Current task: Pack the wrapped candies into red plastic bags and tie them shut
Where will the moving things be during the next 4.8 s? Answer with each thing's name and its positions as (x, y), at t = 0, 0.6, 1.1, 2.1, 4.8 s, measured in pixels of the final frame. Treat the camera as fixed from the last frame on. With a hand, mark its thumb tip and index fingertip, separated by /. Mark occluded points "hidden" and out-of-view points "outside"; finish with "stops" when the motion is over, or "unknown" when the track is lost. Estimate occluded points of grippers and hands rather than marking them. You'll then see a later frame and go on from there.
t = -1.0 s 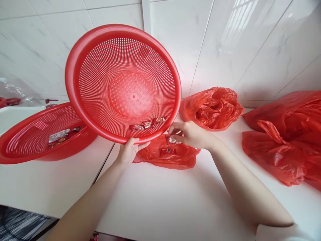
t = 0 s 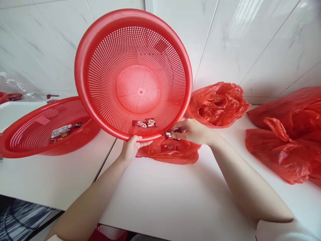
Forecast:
red plastic colander: (133, 76) (162, 83) (146, 81) (151, 77) outside
dark red wrapped candy: (150, 123) (164, 132) (172, 128) hidden hidden
dark red wrapped candy: (139, 124) (139, 124) (139, 124) (163, 132) hidden
left hand: (143, 136)/(143, 129) (153, 145)/(156, 135) (147, 139)/(148, 133) (148, 140)/(151, 134) unknown
right hand: (173, 135)/(169, 134) (165, 136)/(161, 128) (180, 123)/(173, 124) (168, 132)/(162, 132) (97, 153)/(102, 140)

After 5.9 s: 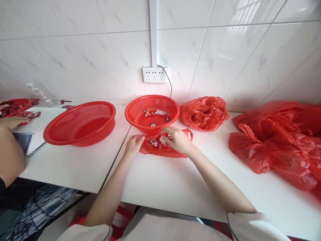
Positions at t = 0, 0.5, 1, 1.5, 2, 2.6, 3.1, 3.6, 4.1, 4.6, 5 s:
red plastic bag: (165, 145) (165, 143) (165, 140) (189, 119) (178, 138) (173, 128) (181, 130) (180, 124) (190, 136) (181, 147) outside
left hand: (144, 137)/(143, 137) (142, 140)/(141, 140) (146, 126)/(146, 124) (163, 111)/(159, 95) (183, 119)/(180, 130) (174, 113)/(180, 116) (174, 121)/(182, 119) (164, 121)/(166, 123) (160, 125)/(161, 125) (160, 123)/(158, 123) (161, 123)/(159, 122)
right hand: (164, 137)/(160, 135) (195, 133)/(193, 128) (186, 126)/(184, 127) (205, 112)/(203, 103) (187, 122)/(178, 112) (186, 136)/(183, 134) (183, 120)/(177, 116) (199, 116)/(194, 111) (221, 121)/(213, 120) (180, 151)/(178, 143) outside

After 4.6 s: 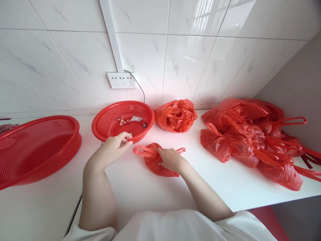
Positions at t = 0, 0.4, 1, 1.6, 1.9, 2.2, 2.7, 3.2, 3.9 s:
red plastic bag: (159, 160) (262, 127) (258, 130) (249, 127) stops
bundle of red plastic bags: (176, 116) (176, 116) (176, 116) (175, 119) (175, 121) (176, 121) (181, 114) (175, 114) (170, 126)
left hand: (132, 141)/(132, 139) (134, 140)/(133, 138) (131, 140)/(130, 139) (133, 142)/(134, 140) (133, 142)/(135, 141) (133, 143)/(135, 141) (135, 143)/(136, 141) (135, 143)/(136, 142) (162, 137)/(160, 123)
right hand: (159, 163)/(157, 153) (262, 131)/(262, 125) (248, 117)/(251, 117) (170, 118)/(169, 119) (180, 114)/(184, 111) (202, 105)/(198, 102) (194, 113)/(201, 106) (182, 120)/(187, 115) (181, 109)/(180, 110)

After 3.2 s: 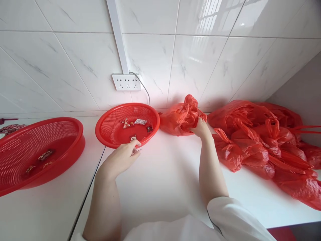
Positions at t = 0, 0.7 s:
bundle of red plastic bags: (182, 118) (179, 133)
left hand: (141, 150)/(142, 148) (170, 145)/(168, 128)
right hand: (189, 125)/(195, 118) (192, 115)/(190, 115)

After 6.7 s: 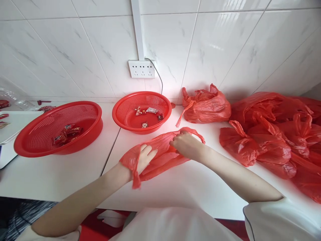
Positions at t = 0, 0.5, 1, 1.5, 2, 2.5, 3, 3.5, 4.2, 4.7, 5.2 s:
red plastic colander: (142, 112) (142, 112) (142, 112) (141, 111) (137, 99) (151, 100) (144, 101) (144, 101) (143, 100) (147, 100) (152, 101)
red plastic bag: (160, 154) (153, 155) (151, 153) (156, 146) stops
dark red candy with round logo: (144, 125) (144, 125) (144, 125) (144, 125) (144, 125) (144, 125) (163, 134) (156, 154) stops
dark brown wrapped candy: (160, 117) (160, 117) (160, 117) (160, 117) (160, 117) (160, 117) (160, 117) (160, 117) (160, 117) (160, 117) (155, 129)
small red and gold candy: hidden hidden hidden hidden (155, 128) (155, 128) (155, 128) (155, 128) (162, 133) (162, 146) (162, 146)
right hand: (178, 145)/(177, 149) (171, 157)/(159, 140) (173, 158)/(163, 141) (170, 122)/(165, 118) (174, 129)/(168, 126) (166, 130)/(164, 128) (161, 136)/(156, 133) (162, 134)/(159, 132) (166, 133)/(159, 130) (165, 130)/(163, 133) (161, 145)/(158, 130)

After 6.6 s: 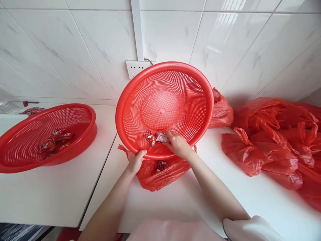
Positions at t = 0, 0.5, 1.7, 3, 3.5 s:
red plastic colander: (146, 105) (148, 107) (156, 112) (149, 109) (147, 108)
white wrapped candy: (162, 138) (168, 134) hidden (172, 158) (172, 158)
red and white wrapped candy: (152, 139) (152, 139) (151, 146) (166, 137) (164, 163)
right hand: (164, 142)/(162, 131) (169, 131)/(163, 135) (152, 163)/(149, 146) (164, 138)/(166, 138) (166, 151)/(167, 152)

